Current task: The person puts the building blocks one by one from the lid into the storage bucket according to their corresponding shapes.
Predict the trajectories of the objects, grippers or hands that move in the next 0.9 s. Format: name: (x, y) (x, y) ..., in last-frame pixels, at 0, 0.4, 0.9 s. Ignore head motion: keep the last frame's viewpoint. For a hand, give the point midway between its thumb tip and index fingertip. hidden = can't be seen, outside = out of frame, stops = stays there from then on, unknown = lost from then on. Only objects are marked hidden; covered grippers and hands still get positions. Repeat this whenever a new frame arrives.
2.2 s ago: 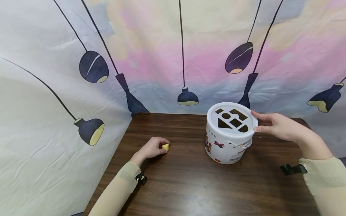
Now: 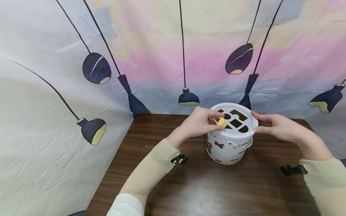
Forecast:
small yellow block: (222, 122) (237, 122) (244, 124)
left hand: (220, 124) (235, 123) (242, 126)

